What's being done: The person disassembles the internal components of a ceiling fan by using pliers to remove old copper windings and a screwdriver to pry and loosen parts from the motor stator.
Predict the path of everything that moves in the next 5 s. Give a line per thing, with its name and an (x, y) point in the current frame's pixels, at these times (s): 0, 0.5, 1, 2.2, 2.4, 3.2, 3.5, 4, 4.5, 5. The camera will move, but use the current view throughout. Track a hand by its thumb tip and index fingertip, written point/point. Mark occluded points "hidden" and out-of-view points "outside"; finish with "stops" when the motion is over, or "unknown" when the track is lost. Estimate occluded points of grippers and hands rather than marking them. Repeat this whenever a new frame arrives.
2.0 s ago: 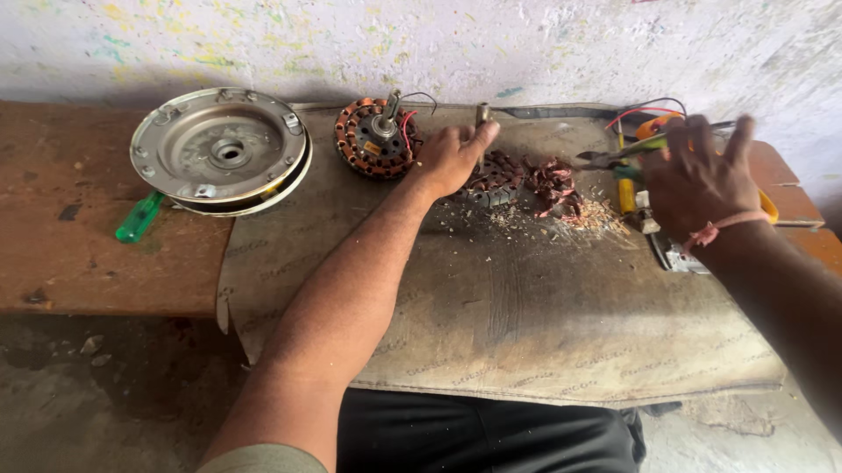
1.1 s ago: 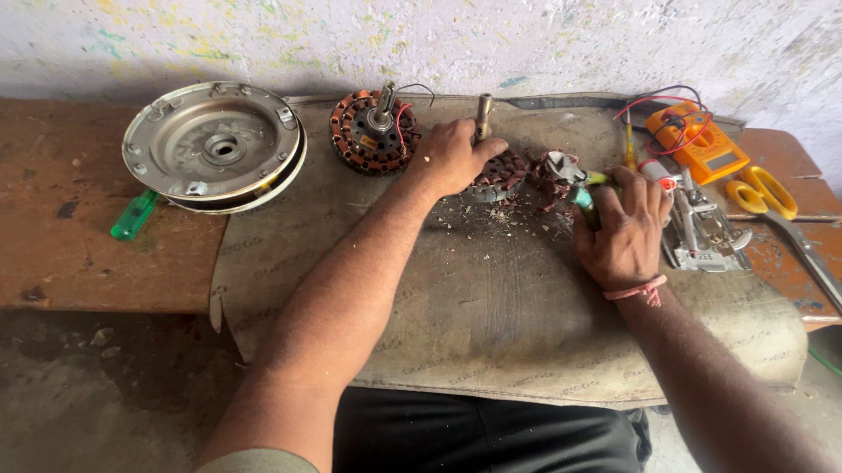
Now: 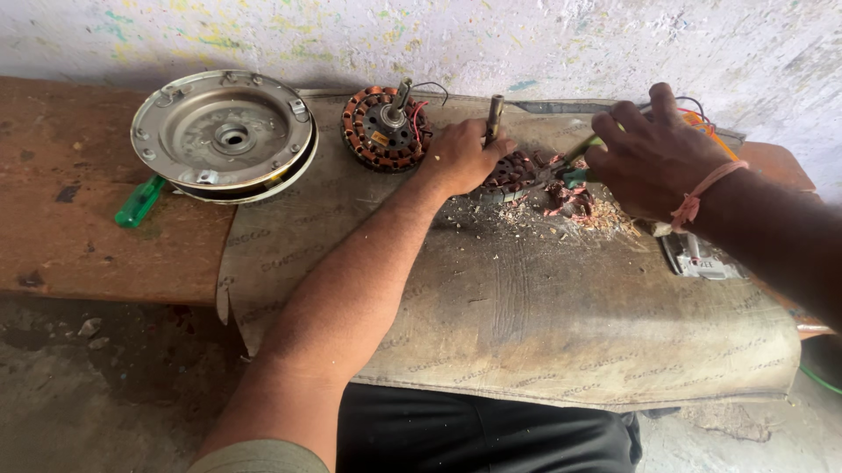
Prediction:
green-handled cutting pliers: (570, 163) (557, 167) (569, 185) (556, 194) (559, 180) (572, 183) (562, 190) (610, 155) (613, 177) (604, 177)
partly stripped fan stator with shaft: (499, 171) (499, 175) (501, 172) (495, 172) (498, 171) (498, 173) (494, 172) (501, 171) (505, 178) (545, 185)
small clump of copper winding: hidden hidden hidden hidden hidden hidden (528, 172) (576, 123) hidden hidden
left hand: (513, 147)/(500, 149) (514, 147)/(503, 149) (516, 145)/(502, 145) (514, 145)/(504, 146) (513, 144)/(500, 147) (513, 149)/(504, 147) (513, 148)/(503, 145) (515, 148)/(504, 146) (509, 149)/(483, 155) (767, 354)/(760, 331)
right hand: (609, 177)/(607, 154) (597, 166)/(605, 139) (612, 198)/(608, 196) (592, 213)/(582, 210) (594, 204)/(593, 212) (619, 214)/(595, 190) (611, 221)/(597, 213) (635, 187)/(640, 186) (616, 210)/(624, 182) (605, 208)/(615, 191)

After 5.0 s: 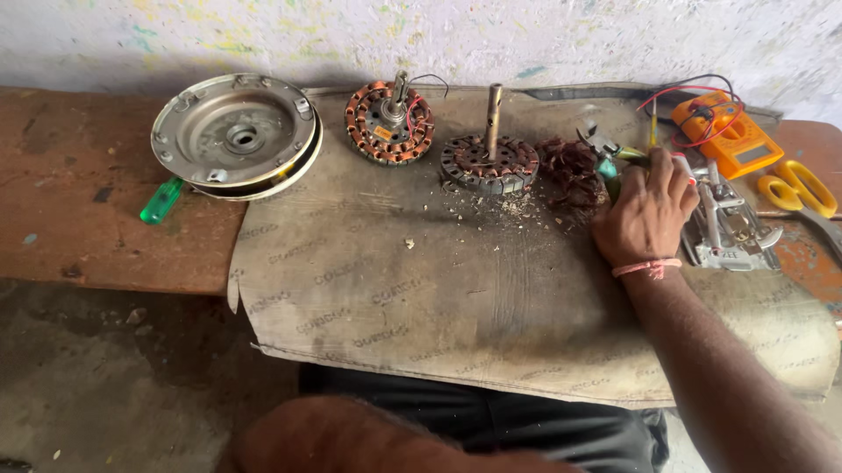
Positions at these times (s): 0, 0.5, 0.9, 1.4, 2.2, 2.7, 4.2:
green-handled cutting pliers: (612, 159) (620, 159) (609, 158) (612, 161) (571, 122) (599, 102) (574, 127)
partly stripped fan stator with shaft: (489, 163) (489, 163) (498, 166) (497, 164) (496, 159) (498, 131) (493, 125)
yellow-handled screwdriver: (653, 139) (653, 139) (653, 139) (653, 139) (653, 139) (653, 139) (689, 57)
left hand: (667, 321)/(678, 300) (590, 223)/(577, 188) (514, 144)/(472, 142) (515, 138)/(497, 128) (492, 197)/(496, 158) (502, 74)/(494, 95) (474, 83)/(492, 94)
right hand: (613, 191)/(624, 173) (618, 190)/(629, 171) (616, 195)/(624, 168) (617, 194)/(625, 166) (567, 144)/(585, 130) (590, 135)/(612, 118) (755, 47)/(733, 37)

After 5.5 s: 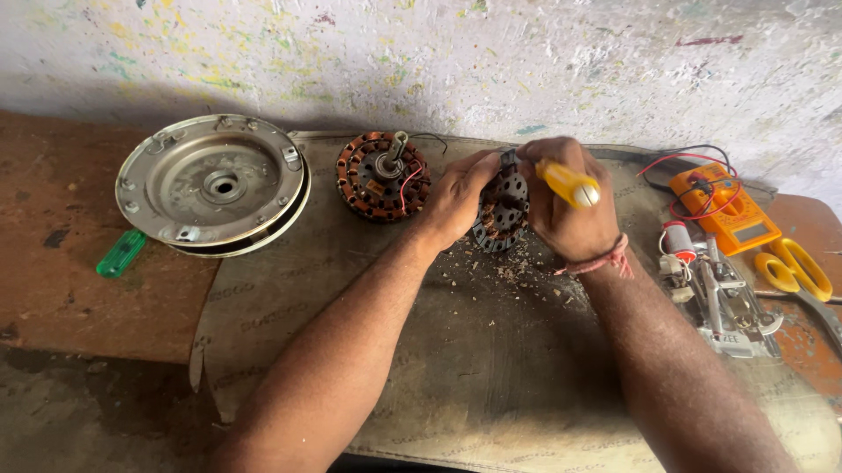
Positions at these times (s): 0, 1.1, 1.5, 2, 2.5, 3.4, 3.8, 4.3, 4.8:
yellow-handled screwdriver: (555, 176) (625, 101) (585, 158) (599, 149) (539, 123) (575, 102) (754, 110) (621, 153) (625, 99)
right hand: (525, 163)/(534, 157) (558, 126)/(568, 122) (539, 153)/(544, 150) (549, 146)/(563, 143) (522, 141)/(526, 135) (537, 128)/(550, 123) (661, 117)/(658, 111) (557, 150)/(568, 149) (567, 119)/(576, 118)

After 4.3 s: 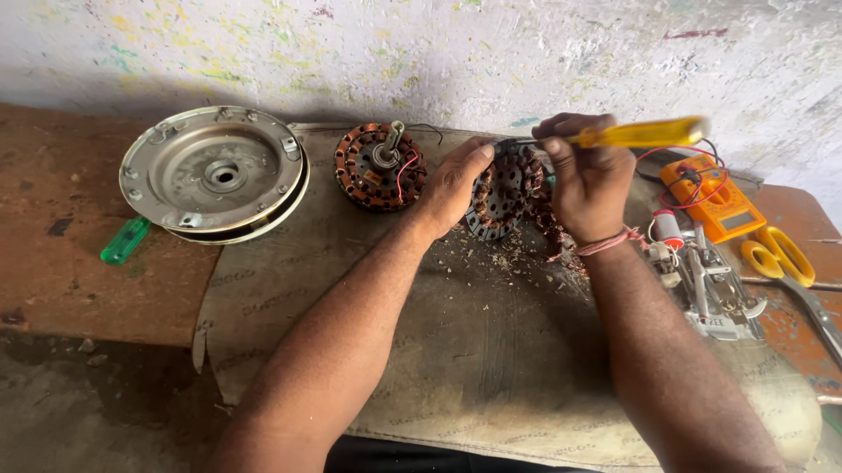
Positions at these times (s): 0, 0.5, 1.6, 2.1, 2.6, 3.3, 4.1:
yellow-handled screwdriver: (608, 135) (612, 83) (612, 153) (521, 204) (601, 104) (511, 178) (609, 154)
left hand: (487, 149)/(504, 143) (487, 148)/(503, 149) (490, 153)/(497, 145) (488, 151)/(500, 139) (486, 152)/(494, 148) (482, 150)/(498, 142) (494, 159)/(483, 151)
right hand: (547, 135)/(558, 133) (557, 104)/(566, 103) (555, 146)/(564, 144) (504, 172)/(512, 164) (533, 117)/(535, 115) (499, 156)/(496, 145) (606, 127)/(601, 107)

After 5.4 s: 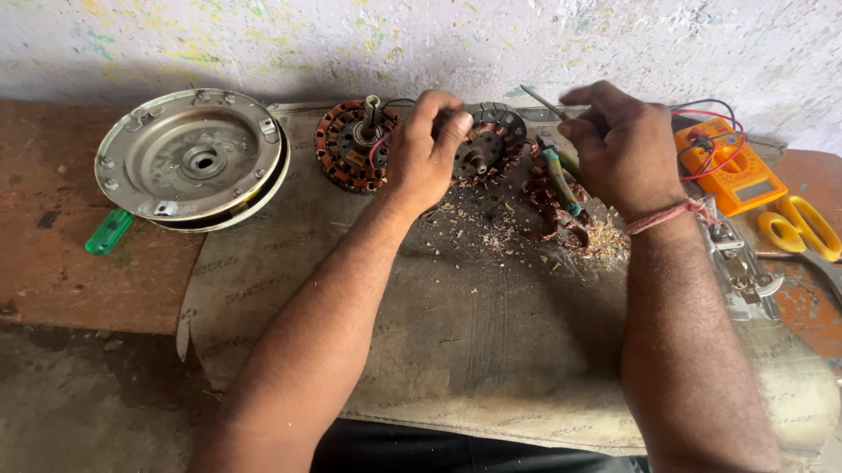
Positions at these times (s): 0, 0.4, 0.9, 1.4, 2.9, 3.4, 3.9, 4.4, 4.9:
partly stripped fan stator with shaft: (482, 146) (464, 169) (473, 167) stops
yellow-handled screwdriver: (579, 125) (649, 163) (665, 157) (650, 151) (600, 80) (603, 160) (564, 74) (592, 66) (620, 169)
left hand: (466, 115)/(463, 112) (466, 117)/(465, 121) (470, 123)/(474, 104) (460, 113)/(469, 113) (457, 107)/(453, 137) stops
right hand: (566, 124)/(567, 106) (564, 147)/(558, 139) (561, 142)/(560, 145) (552, 152)/(547, 156) (526, 156)/(539, 149) (545, 156)/(544, 160) (539, 152)/(545, 137) (529, 136)/(559, 129) (547, 151)/(549, 160)

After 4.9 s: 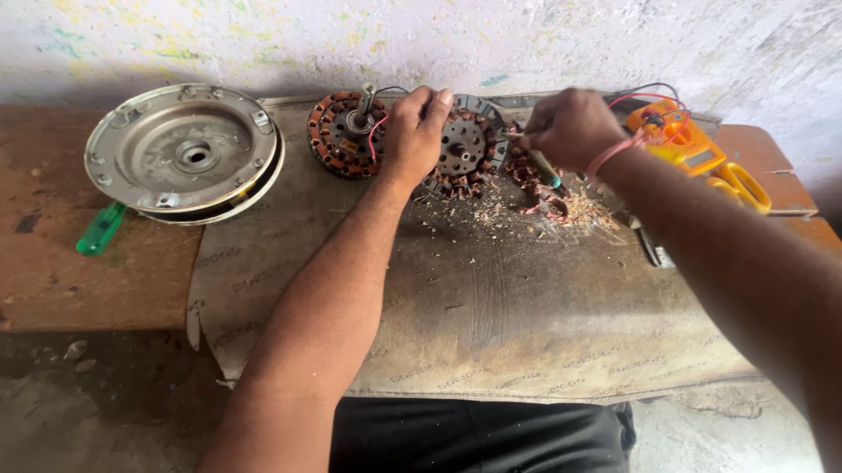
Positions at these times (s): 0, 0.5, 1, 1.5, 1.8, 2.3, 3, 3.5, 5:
yellow-handled screwdriver: (599, 141) (606, 69) (557, 140) (592, 55) (575, 50) (616, 101) (619, 102) (550, 54) (621, 87)
right hand: (532, 129)/(534, 137) (529, 119)/(536, 119) (519, 145)/(526, 146) (537, 125)/(539, 118) (522, 129)/(524, 121) (535, 123)/(534, 132) (536, 134)/(531, 122) (507, 133)/(517, 123) (530, 118)/(531, 126)

